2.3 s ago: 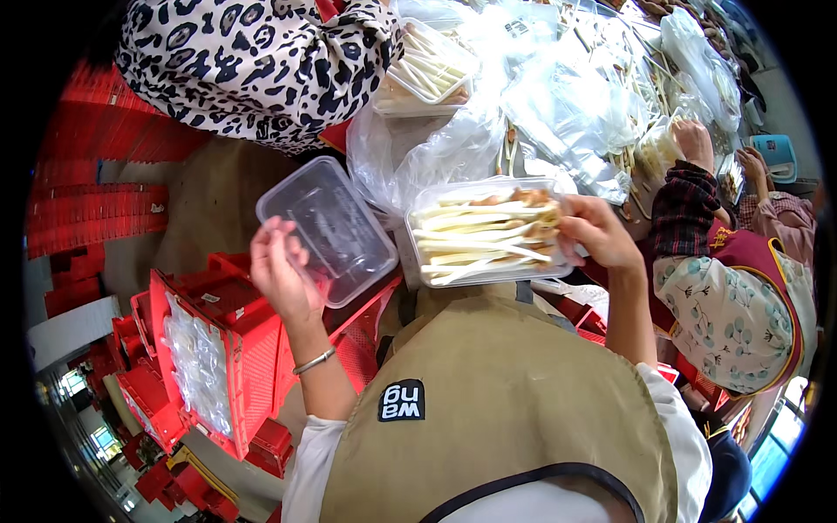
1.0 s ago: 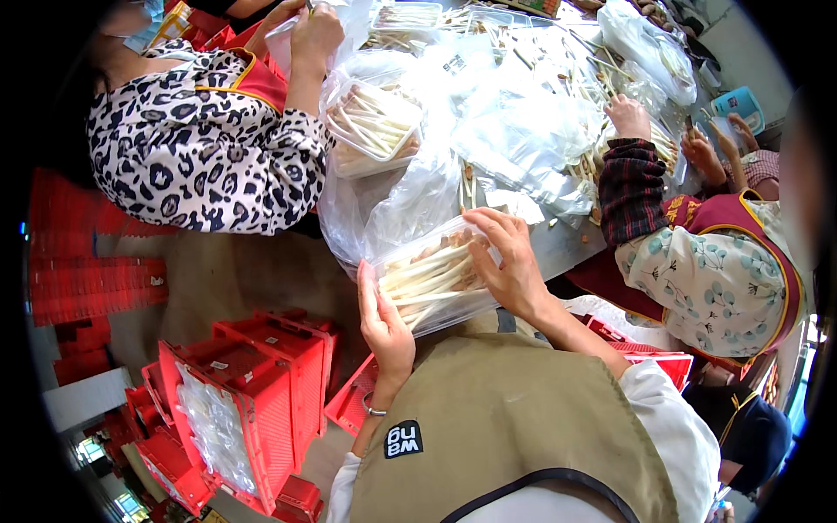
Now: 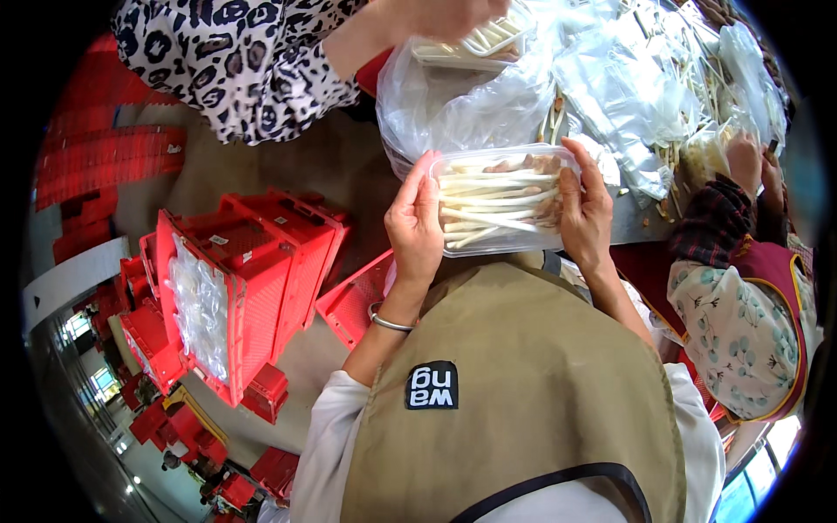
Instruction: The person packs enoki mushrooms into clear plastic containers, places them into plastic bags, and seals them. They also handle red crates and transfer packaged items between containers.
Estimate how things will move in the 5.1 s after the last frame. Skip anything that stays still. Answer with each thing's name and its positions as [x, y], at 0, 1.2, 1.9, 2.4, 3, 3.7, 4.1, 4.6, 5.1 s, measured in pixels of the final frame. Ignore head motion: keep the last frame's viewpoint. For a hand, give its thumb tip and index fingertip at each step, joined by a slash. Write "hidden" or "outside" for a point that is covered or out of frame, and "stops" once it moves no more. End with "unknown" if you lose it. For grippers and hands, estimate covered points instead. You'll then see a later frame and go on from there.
clear plastic lid: [500, 199] [508, 255] [503, 271] [505, 289] [487, 179] [505, 146] [526, 146] [511, 187] [512, 184]
clear container of mushrooms: [500, 201] [507, 258] [501, 276] [505, 293] [487, 182] [505, 149] [526, 149] [509, 190] [510, 187]
thin plastic bag with label: hidden hidden hidden hidden hidden hidden hidden [633, 101] [617, 79]
left hand: [429, 180]/[430, 155] [421, 237]/[438, 214] [409, 228]/[449, 230] [468, 232]/[473, 241] [396, 145]/[432, 160] [395, 138]/[436, 129] [428, 142]/[469, 131] [442, 212]/[443, 196] [466, 162]/[473, 145]
right hand: [568, 173]/[566, 144] [585, 226]/[566, 212] [594, 219]/[572, 217] [568, 243]/[551, 239] [553, 181]/[525, 164] [532, 208]/[524, 176] [556, 207]/[537, 183] [618, 132]/[627, 127] [638, 101]/[637, 99]

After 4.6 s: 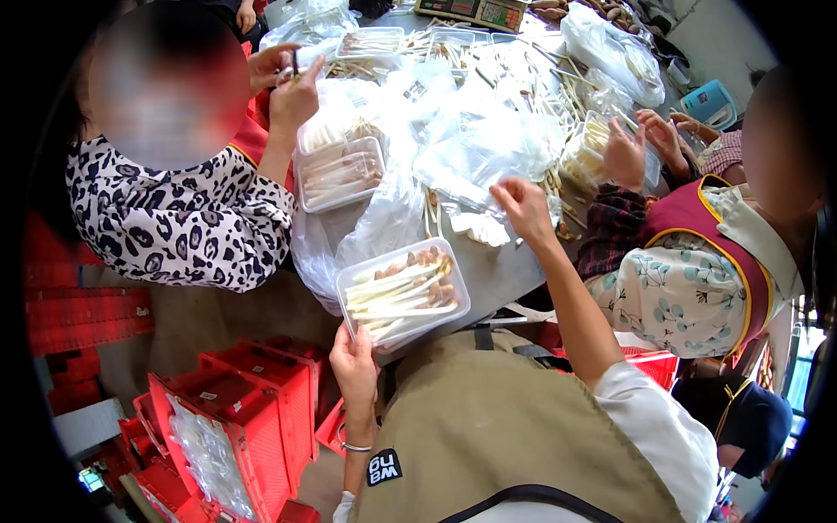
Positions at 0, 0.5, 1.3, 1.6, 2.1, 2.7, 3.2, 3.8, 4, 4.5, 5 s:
thin plastic bag with label: [487, 163] [469, 150] [433, 239] [389, 322] [389, 375] [343, 426] [327, 464] [348, 446] [330, 417] [333, 429] [319, 440]
left hand: [363, 330]/[362, 317] [346, 297]/[349, 282] [427, 264]/[392, 226] [414, 352]/[343, 316] [410, 383]/[350, 351] [335, 460]/[287, 435] [331, 479]/[305, 468] [330, 441]/[337, 439] [339, 427]/[342, 421] [312, 451]/[310, 445] [322, 450]/[316, 437]
right hand: [483, 199]/[493, 188] [498, 156]/[497, 155] [528, 241]/[497, 258] [476, 155]/[435, 166] [530, 61]/[495, 67] [393, 327]/[384, 354] [348, 418]/[357, 422] [328, 415]/[341, 416] [332, 423]/[342, 417] [336, 380]/[341, 383] [348, 416]/[329, 372]

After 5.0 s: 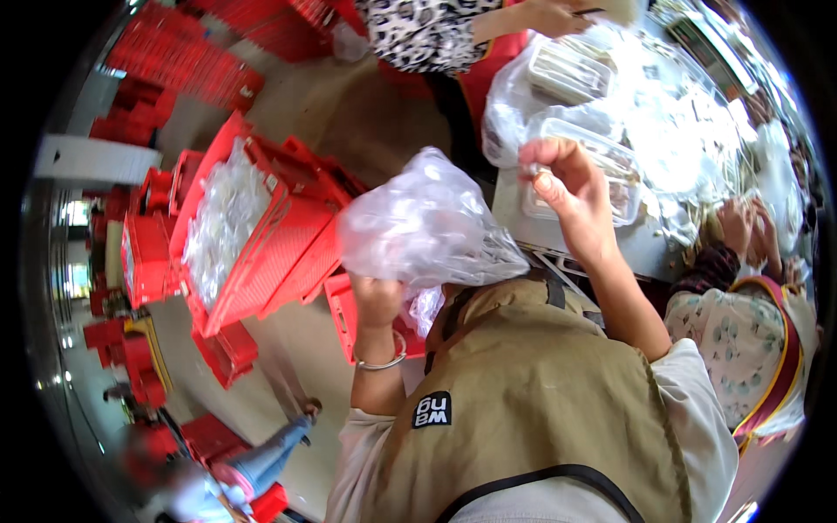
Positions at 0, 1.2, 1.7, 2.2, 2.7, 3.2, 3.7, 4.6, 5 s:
clear plastic lid: [591, 170] [568, 178] [568, 293] [588, 193] [598, 176] [619, 155] hidden hidden hidden
clear container of mushrooms: [588, 174] [567, 180] [568, 296] [588, 196] [598, 178] [621, 155] [635, 185] [608, 145] [608, 145]
thin plastic bag with label: [425, 225] [632, 168] [659, 235] [674, 132] [722, 76] hidden hidden hidden hidden
left hand: [404, 245]/[411, 228] [514, 131]/[514, 143] [528, 239]/[535, 245] [513, 187]/[524, 183] [534, 147]/[522, 152] [527, 57]/[534, 74] [622, 159]/[651, 156] [590, 140]/[609, 132] [632, 145]/[635, 130]
right hand: [531, 191]/[525, 155] [628, 180]/[623, 179] [624, 258]/[613, 263] [655, 235]/[647, 216] [690, 198]/[689, 205] [740, 166]/[733, 184] [684, 152]/[674, 106] [699, 135]/[665, 105] [654, 137]/[636, 96]

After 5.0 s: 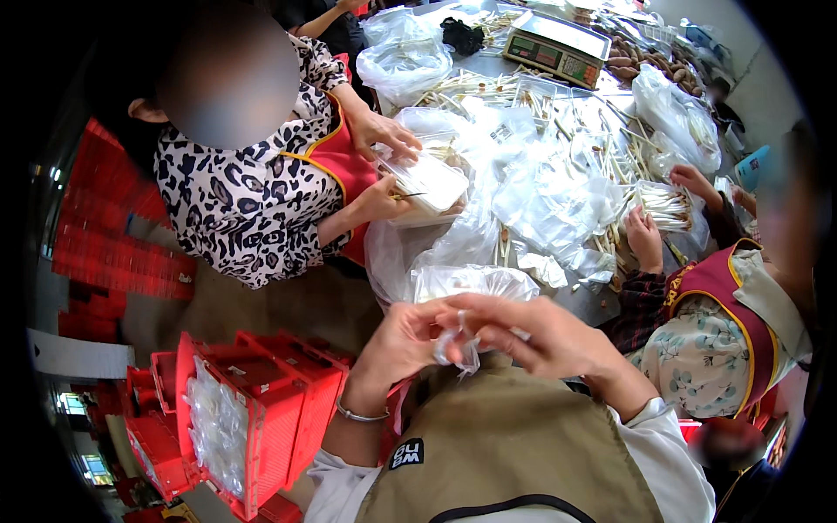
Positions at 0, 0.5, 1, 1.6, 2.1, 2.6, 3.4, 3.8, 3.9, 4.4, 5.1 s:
clear container of mushrooms: [473, 298] [473, 298] [472, 300] [525, 161] [479, 70] [486, 65] [486, 65] [486, 65] [486, 65] [486, 65] hidden
thin plastic bag with label: [471, 303] [487, 262] [482, 281] [517, 145] [478, 66] [486, 63] [486, 63] [486, 63] [486, 63] [486, 63] hidden
thin plastic bag with label: hidden hidden hidden hidden hidden [543, 204] [539, 214] [541, 208] [539, 215] [535, 242] [504, 283]
left hand: [468, 356]/[477, 312] [439, 305]/[446, 309] [400, 264]/[431, 248] [409, 314]/[424, 309] [408, 321]/[418, 315] [453, 308]/[466, 307] [493, 282]/[505, 285] [505, 284]/[504, 266] [522, 275]/[510, 242] [500, 214]/[516, 216] [479, 262]/[476, 251]
right hand: [487, 336]/[457, 301] [505, 319]/[508, 294] [500, 367]/[525, 358] [502, 23]/[506, 42] [504, 127]/[518, 113] [567, 199]/[568, 200] [539, 218]/[546, 215] [568, 196]/[561, 191] [581, 199]/[572, 194] [587, 213]/[577, 220] [505, 262]/[515, 250]

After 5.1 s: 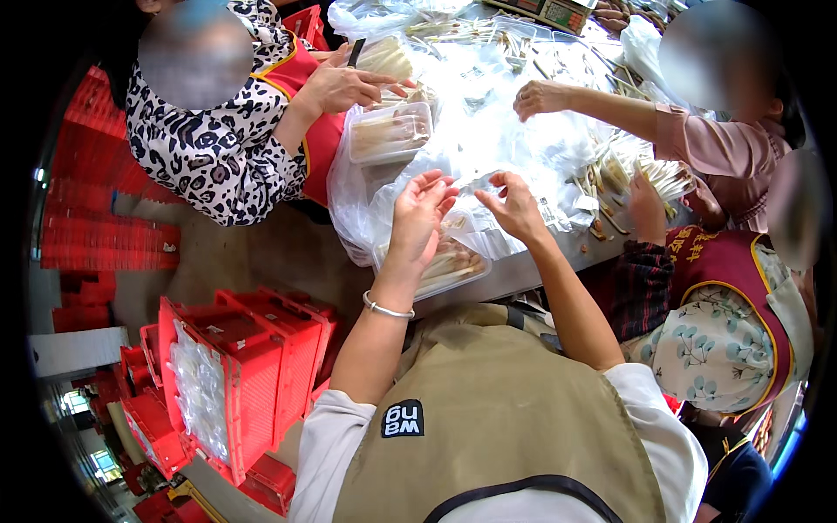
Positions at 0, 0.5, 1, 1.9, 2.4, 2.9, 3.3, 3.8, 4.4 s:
thin plastic bag with label: [477, 216] [510, 205] [505, 225] [481, 249] [457, 270] [365, 301] [433, 385] [429, 277] [433, 282]
left hand: [443, 183]/[441, 175] [433, 207]/[441, 205] [490, 223]/[486, 221] [471, 218]/[472, 235] [412, 223]/[410, 239] [389, 300]/[374, 279] [342, 386]/[355, 384] [321, 266]/[327, 259] [382, 277]/[390, 272]
right hand: [478, 193]/[491, 183] [491, 214]/[492, 209] [524, 196]/[520, 194] [486, 206]/[498, 223] [472, 209]/[490, 226] [475, 247]/[482, 269] [598, 325]/[527, 317] [554, 212]/[521, 194] [484, 248]/[479, 247]

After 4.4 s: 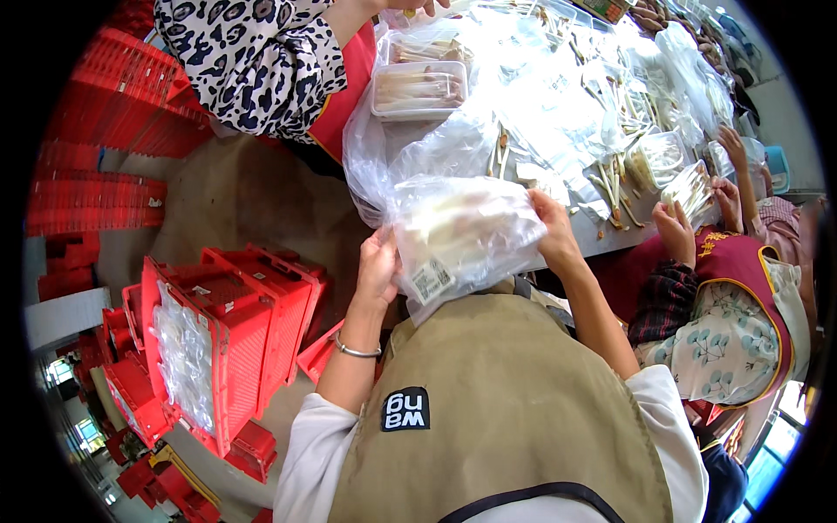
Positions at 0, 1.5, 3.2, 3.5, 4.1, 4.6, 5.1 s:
clear container of mushrooms: [464, 229] [467, 235] [454, 212] [454, 212] [454, 212] [564, 193] hidden
thin plastic bag with label: [460, 239] [463, 234] [451, 209] [463, 205] [462, 203] [574, 176] hidden
left hand: [403, 230]/[411, 226] [362, 253]/[359, 250] [378, 159]/[384, 152] [418, 213]/[437, 194] [385, 169]/[391, 170] [456, 189]/[479, 177] [536, 250]/[538, 241]
right hand: [514, 210]/[508, 209] [560, 219]/[557, 211] [477, 272]/[473, 252] [535, 194]/[497, 155] [489, 255]/[495, 240] [618, 43]/[596, 47] [552, 53]/[554, 52]

